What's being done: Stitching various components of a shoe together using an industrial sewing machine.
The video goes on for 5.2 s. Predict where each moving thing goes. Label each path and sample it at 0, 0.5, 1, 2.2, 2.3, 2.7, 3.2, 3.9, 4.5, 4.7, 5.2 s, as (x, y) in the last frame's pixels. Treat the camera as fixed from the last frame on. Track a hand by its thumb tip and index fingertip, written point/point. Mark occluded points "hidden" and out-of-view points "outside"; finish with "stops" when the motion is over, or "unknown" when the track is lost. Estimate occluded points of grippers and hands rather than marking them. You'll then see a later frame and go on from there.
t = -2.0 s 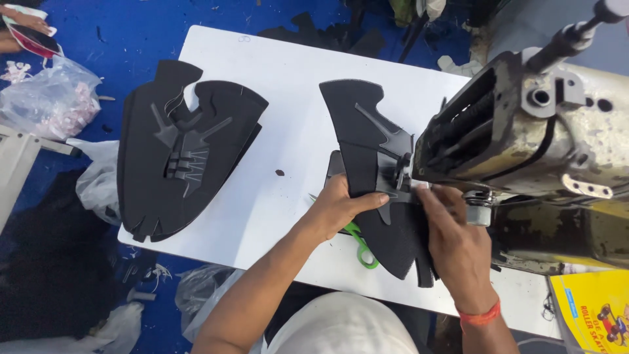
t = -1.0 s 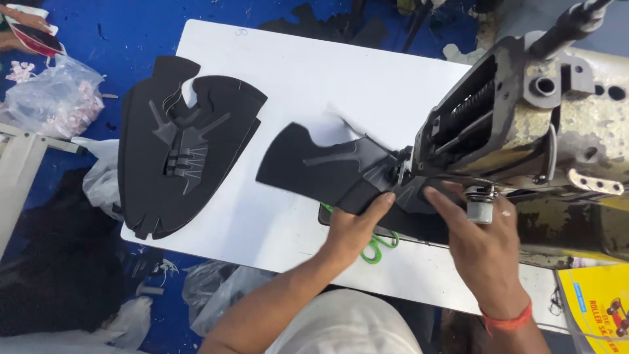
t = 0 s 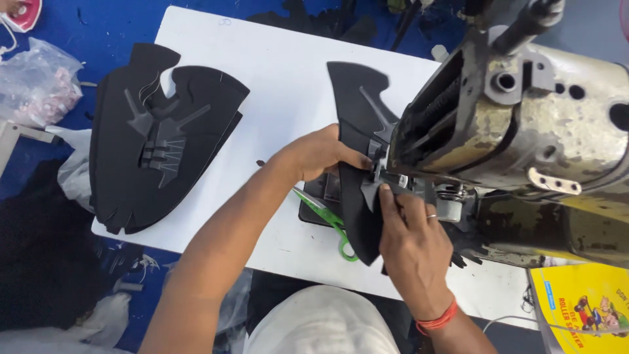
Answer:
black shoe upper with grey overlays: (381, 177) (377, 177) (368, 181) (367, 178) (364, 176) (360, 176) (361, 176) (364, 176) (366, 176) (364, 175) (365, 170)
left hand: (370, 164)/(373, 149) (387, 149)/(385, 134) (392, 141)/(402, 121) (364, 187)/(361, 157) (364, 187)/(360, 157) (361, 187)/(358, 158) (357, 187)/(359, 159) (369, 194)/(361, 157) (371, 193)/(361, 156) (370, 199)/(359, 155) (372, 192)/(365, 148)
right hand: (391, 214)/(385, 187) (391, 216)/(380, 187) (394, 204)/(401, 197) (385, 207)/(380, 189) (381, 208)/(378, 189) (381, 203)/(378, 189) (381, 202)/(377, 190) (383, 208)/(376, 194) (391, 205)/(392, 188) stops

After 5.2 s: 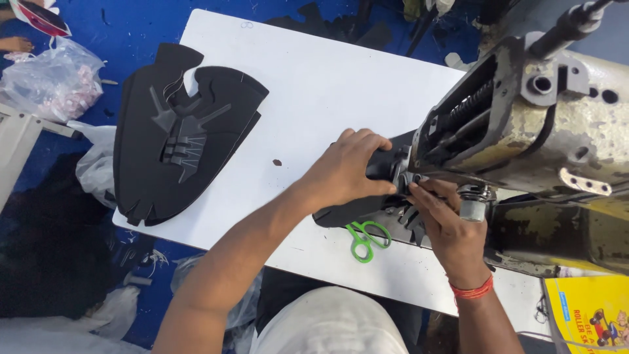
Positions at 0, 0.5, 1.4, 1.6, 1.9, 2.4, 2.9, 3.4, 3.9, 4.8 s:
black shoe upper with grey overlays: (385, 169) (388, 163) (390, 165) (390, 174) (399, 180) (397, 183) (395, 178) (394, 174) (396, 163) (382, 176)
left hand: (392, 192)/(384, 148) (386, 191)/(391, 144) (384, 186)/(408, 138) (391, 175)/(407, 123) (389, 193)/(388, 178) (381, 179)/(382, 188) (384, 192)/(376, 197) (386, 192)/(368, 199) (386, 186)/(358, 192) (404, 202)/(399, 202)
right hand: (415, 203)/(413, 185) (413, 196)/(413, 179) (393, 232)/(390, 220) (345, 265)/(335, 251) (457, 216)/(469, 204) (430, 214)/(407, 185) (435, 213)/(409, 184) (430, 215)/(408, 183) (425, 215)/(410, 181) (453, 201)/(476, 195)

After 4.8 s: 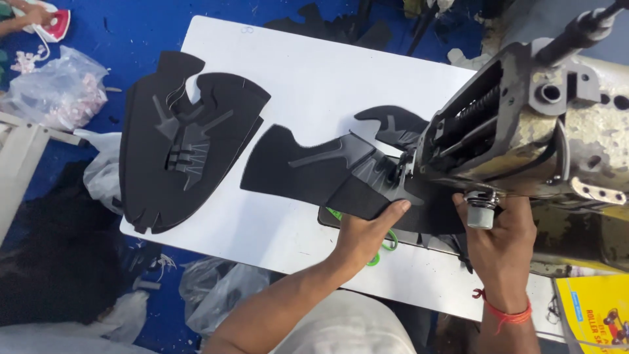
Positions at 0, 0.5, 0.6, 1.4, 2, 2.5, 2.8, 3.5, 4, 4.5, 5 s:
black shoe upper with grey overlays: (383, 177) (384, 176) (386, 170) (408, 162) (409, 164) (410, 168) (408, 166) (381, 120) (370, 149) stops
left hand: (406, 204)/(401, 204) (403, 206)/(396, 210) (403, 202)/(395, 198) (392, 191)/(397, 147) (408, 194)/(407, 156) (402, 200)/(408, 158) (402, 200)/(412, 160) (384, 180)/(381, 140) (337, 244)/(339, 238) (342, 246)/(341, 241) (346, 253)/(343, 250)
right hand: (457, 201)/(480, 195) (457, 207)/(473, 195) (457, 206)/(473, 203) (422, 247)/(429, 220) (437, 238)/(449, 214) (434, 242)/(439, 221) (434, 244)/(436, 225) (466, 179)/(471, 173) (417, 266)/(416, 257) (405, 269)/(408, 261) (410, 279)/(412, 273)

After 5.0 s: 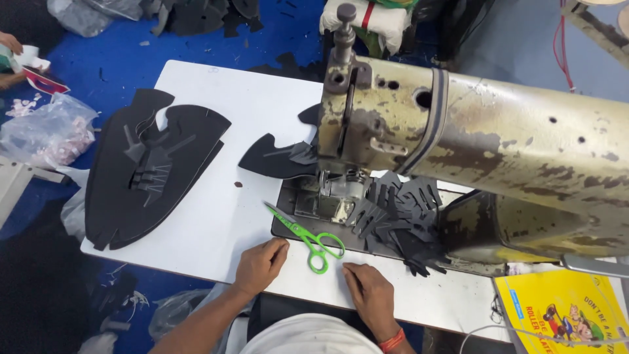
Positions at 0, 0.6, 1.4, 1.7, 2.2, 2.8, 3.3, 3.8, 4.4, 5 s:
black shoe upper with grey overlays: (149, 172) (149, 172) (149, 172) (149, 172) (178, 164) (124, 155) (314, 279) (306, 280) (322, 268) (323, 267)
grey pronged overlay piece: (370, 218) (370, 218) (368, 235) (354, 271) (350, 270) (347, 276) (363, 297) (384, 325) (299, 276) (299, 275)
left hand: (286, 248)/(285, 245) (281, 252)/(278, 248) (271, 253)/(269, 252) (133, 157)/(126, 155) (141, 167)/(112, 164) (77, 171)/(63, 152) (215, 280)/(226, 263) (284, 248)/(294, 212) (292, 261)/(288, 258) (292, 256)/(283, 256)
right hand: (344, 273)/(346, 267) (370, 219)/(375, 214) (382, 242)/(386, 233) (372, 271)/(376, 261) (366, 267)/(370, 258) (358, 280)/(361, 270) (345, 307)/(344, 290) (410, 321)/(430, 303) (342, 273)/(347, 256) (372, 271)/(367, 252)

